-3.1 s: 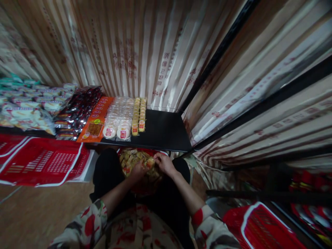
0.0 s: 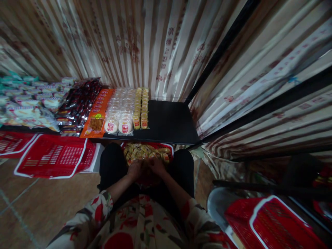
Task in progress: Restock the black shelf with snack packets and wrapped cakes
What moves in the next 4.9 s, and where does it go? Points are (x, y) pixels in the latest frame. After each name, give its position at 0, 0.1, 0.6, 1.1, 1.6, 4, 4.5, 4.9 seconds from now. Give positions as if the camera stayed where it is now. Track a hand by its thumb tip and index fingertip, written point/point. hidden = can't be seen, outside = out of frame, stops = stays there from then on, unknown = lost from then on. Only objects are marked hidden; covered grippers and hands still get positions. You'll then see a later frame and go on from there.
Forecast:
small yellow wrapped cake: hidden (146, 157) (153, 151) (157, 139) (161, 122) (151, 96) stops
left hand: (144, 165)/(143, 164) (143, 165)/(143, 164) (149, 159)/(152, 155) (155, 144)/(157, 141) (160, 126)/(161, 123) unknown
right hand: (149, 164)/(149, 162) (149, 162)/(149, 160) (155, 149)/(158, 148) (162, 134)/(163, 131) (162, 123)/(163, 122) unknown

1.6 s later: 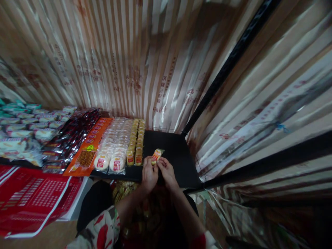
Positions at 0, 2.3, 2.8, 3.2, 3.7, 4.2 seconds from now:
small yellow wrapped cake: (157, 156) (147, 125) stops

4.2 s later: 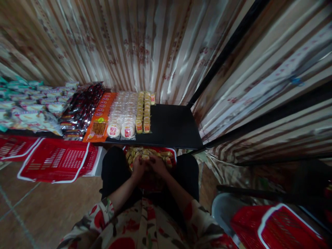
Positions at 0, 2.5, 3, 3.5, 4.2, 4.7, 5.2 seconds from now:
small yellow wrapped cake: (145, 158) (154, 102) stops
right hand: (148, 161)/(147, 158) (155, 104)/(155, 102) unknown

